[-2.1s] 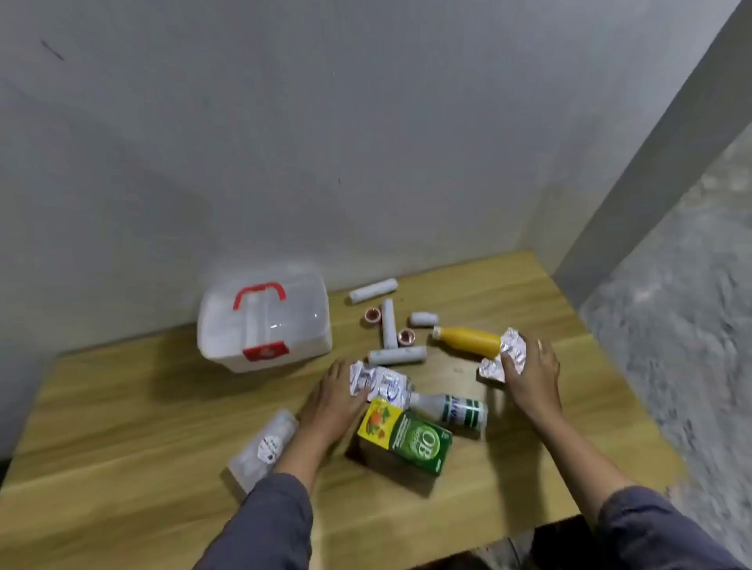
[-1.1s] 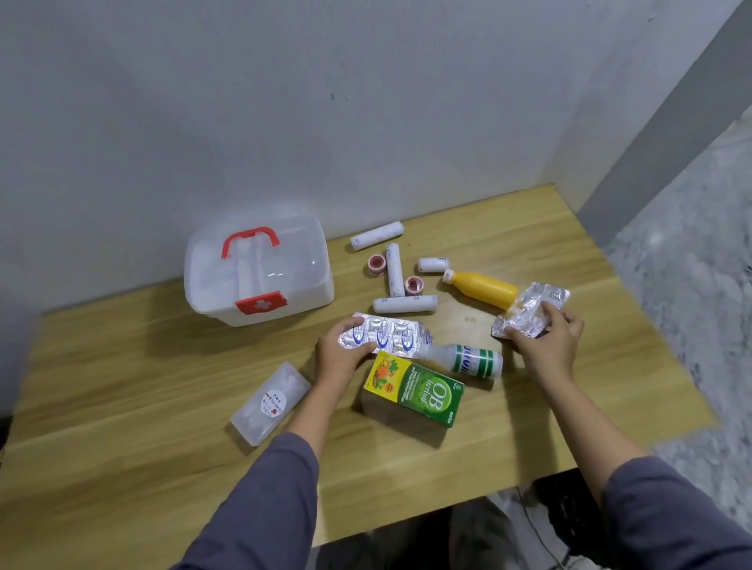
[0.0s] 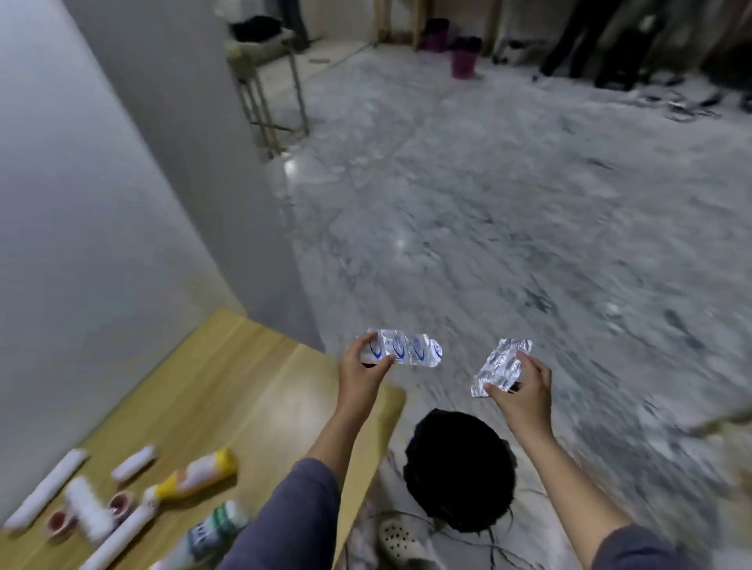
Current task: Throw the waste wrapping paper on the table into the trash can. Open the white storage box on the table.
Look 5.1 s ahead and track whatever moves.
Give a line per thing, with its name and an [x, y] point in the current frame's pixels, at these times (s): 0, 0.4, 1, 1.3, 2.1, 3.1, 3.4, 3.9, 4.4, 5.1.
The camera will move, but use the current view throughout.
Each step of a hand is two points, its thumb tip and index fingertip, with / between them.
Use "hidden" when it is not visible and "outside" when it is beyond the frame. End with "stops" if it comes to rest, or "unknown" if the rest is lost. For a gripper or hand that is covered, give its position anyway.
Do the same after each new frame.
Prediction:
blue-printed foil wrapper: [402, 348] [495, 395] [464, 450] [464, 450] hidden hidden hidden hidden hidden hidden
crumpled silver foil wrapper: [501, 367] [522, 432] hidden hidden hidden hidden hidden hidden hidden hidden
left hand: [392, 360]/[381, 338] [478, 396]/[473, 381] [461, 447]/[449, 427] [481, 411]/[467, 388] [170, 443]/[132, 408] outside outside outside outside outside
right hand: [486, 392]/[513, 356] [515, 446]/[532, 420] [479, 465]/[495, 447] [500, 429]/[512, 417] [237, 415]/[241, 375] outside outside outside outside outside

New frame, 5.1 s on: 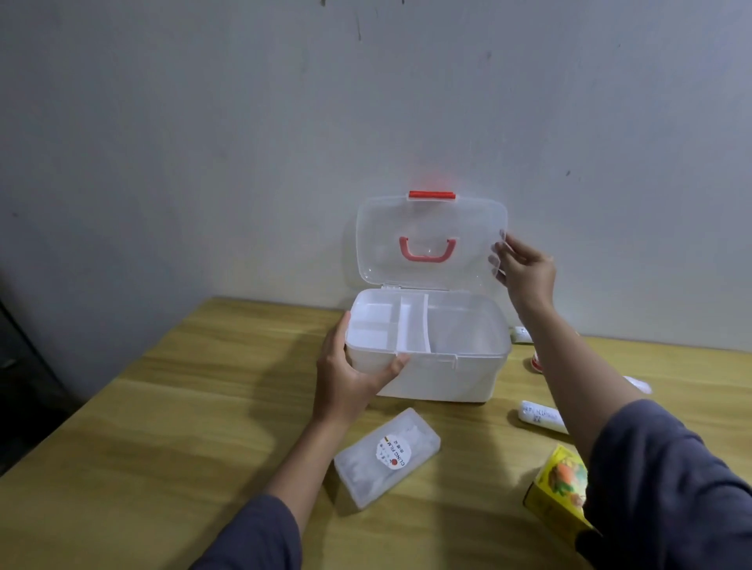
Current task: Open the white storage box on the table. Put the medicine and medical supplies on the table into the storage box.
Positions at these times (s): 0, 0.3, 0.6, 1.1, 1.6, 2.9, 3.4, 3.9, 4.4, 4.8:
white storage box with red handle: [429, 335] [429, 337] [430, 344] [429, 353] [432, 355] [432, 349] stops
green and yellow medicine carton: [562, 496] [562, 496] [562, 496] [562, 496] [587, 466] [482, 314] [462, 330] [457, 335] [451, 340] [450, 341]
right hand: [496, 246]/[499, 235] [495, 251]/[494, 244] [493, 256]/[501, 240] [550, 447]/[569, 419] [547, 462]/[561, 409] [496, 326]/[479, 288] [468, 341]/[449, 310] [446, 352]/[433, 315] [449, 350]/[431, 324] [446, 351]/[433, 328]

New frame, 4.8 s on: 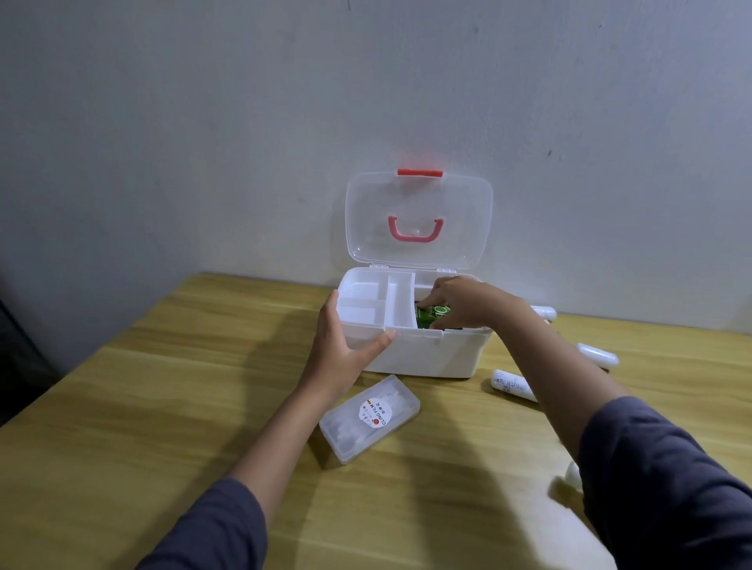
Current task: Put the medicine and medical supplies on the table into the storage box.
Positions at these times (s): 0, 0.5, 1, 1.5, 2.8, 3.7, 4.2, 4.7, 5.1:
green and yellow medicine carton: [434, 315] [453, 323] stops
small clear plastic case with round label: [369, 417] [370, 420] [418, 418] [485, 299] [442, 315] [451, 331] stops
yellow bottle with white cap: [702, 509] [702, 509] [702, 509] [702, 509] hidden [654, 439] [470, 305] [425, 316] [429, 320]
right hand: [429, 324]/[417, 302] [402, 389]/[394, 382] [427, 449]/[415, 392] [479, 316]/[490, 276] [451, 320]/[448, 305] [589, 387]/[593, 388] [470, 283]/[475, 270] [419, 315]/[427, 295] [486, 339]/[488, 319]

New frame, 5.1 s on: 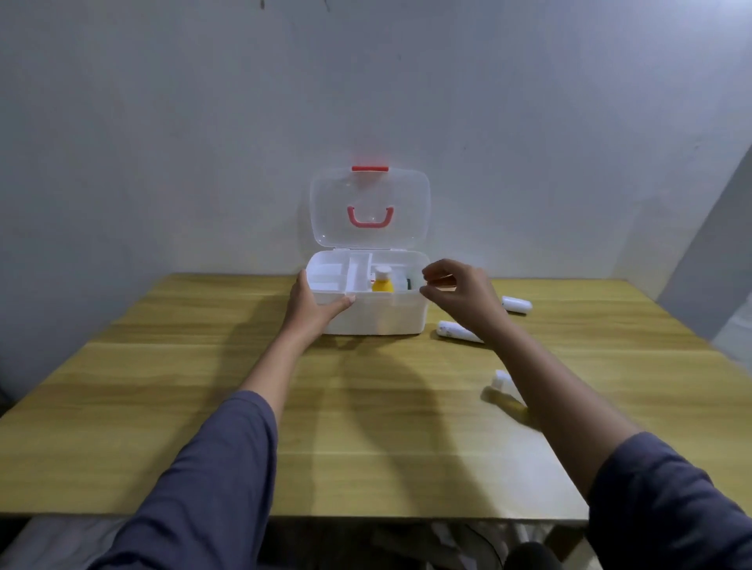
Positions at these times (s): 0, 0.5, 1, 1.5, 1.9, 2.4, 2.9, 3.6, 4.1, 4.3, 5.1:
white bottle with green label: [506, 384] [516, 387] [475, 313] [407, 267] [403, 281] stops
long white gauze roll: [461, 333] [461, 333] [461, 333] [461, 333] [461, 333] [461, 333] [461, 333] [460, 302] [485, 321] [486, 286] [418, 249]
long white gauze roll: [476, 298] [476, 298] [476, 298] [476, 298] [476, 298] [476, 298] [476, 298] [468, 291] [476, 315] [476, 277] [413, 220]
right hand: [423, 288]/[424, 274] [495, 377]/[486, 368] [471, 278]/[474, 267] [400, 245]/[405, 234] [396, 274]/[401, 262] [401, 276]/[398, 261] [437, 329]/[456, 289] [459, 308]/[469, 294] [481, 325]/[486, 323] [475, 292]/[477, 287] [414, 239]/[414, 229]

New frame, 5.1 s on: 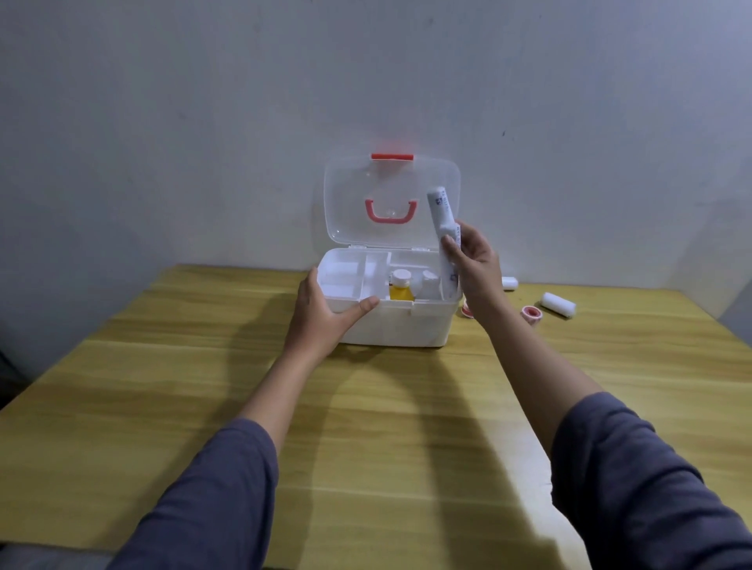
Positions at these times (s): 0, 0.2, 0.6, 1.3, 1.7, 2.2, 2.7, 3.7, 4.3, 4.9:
long white gauze roll: [451, 261] [453, 268] [460, 269] [453, 277] [451, 275] [450, 277] [448, 282] stops
long white gauze roll: [443, 220] [446, 230] [471, 225] [461, 244] [457, 244] [454, 252] [434, 259] [446, 267] [442, 263] [442, 263]
long white gauze roll: [508, 283] [508, 283] [508, 283] [508, 283] [508, 283] [508, 283] [508, 283] [508, 283] [508, 283] [492, 277]
short white gauze roll: [558, 304] [558, 304] [558, 304] [558, 304] [558, 304] [558, 304] [558, 304] [558, 304] [525, 301] [501, 284]
right hand: [442, 241]/[442, 228] [448, 254]/[447, 242] [459, 253]/[460, 238] [448, 273]/[450, 260] [444, 265]/[447, 254] [443, 271]/[447, 269] [443, 284]/[447, 236] [452, 272]/[449, 260] [526, 303]/[514, 299] [491, 289]/[484, 276]

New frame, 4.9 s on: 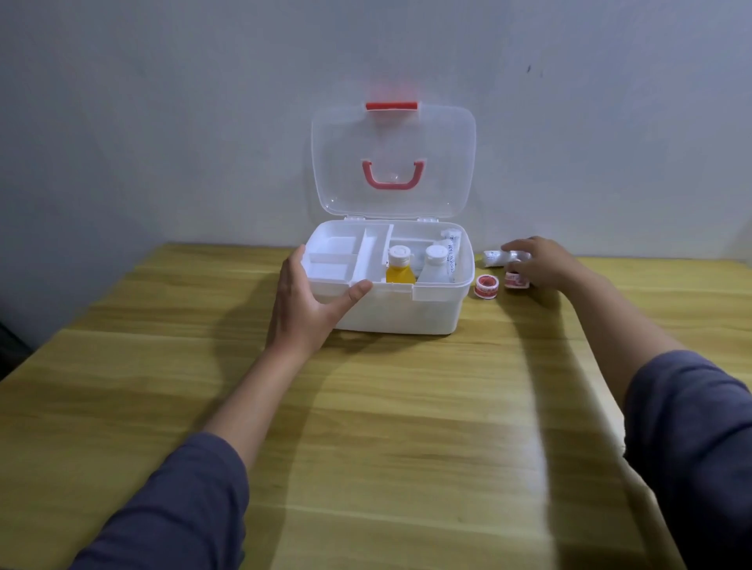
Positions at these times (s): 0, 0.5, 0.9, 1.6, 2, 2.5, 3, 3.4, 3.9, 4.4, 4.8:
long white gauze roll: [508, 257] [541, 263] [571, 268] [345, 248] [359, 251] [383, 255] [380, 254] stops
short white gauze roll: [521, 260] [557, 276] [587, 286] [330, 266] hidden hidden hidden hidden hidden hidden hidden
left hand: [371, 283]/[305, 244] [363, 282]/[304, 242] [367, 280]/[309, 242] [378, 288]/[319, 245] [382, 288]/[317, 246] [382, 286]/[316, 244] [381, 287]/[316, 244] [381, 288]/[319, 243] [380, 288]/[317, 242] [378, 287]/[324, 241] [376, 287]/[324, 240]
right hand: [509, 264]/[502, 249] [540, 278]/[542, 265] [565, 283]/[579, 265] [331, 273]/[342, 236] [361, 245]/[365, 232] [379, 234]/[395, 229] [365, 250]/[369, 247] [361, 261]/[359, 254] [409, 221]/[403, 211] [484, 297]/[499, 261] [477, 298]/[475, 285]

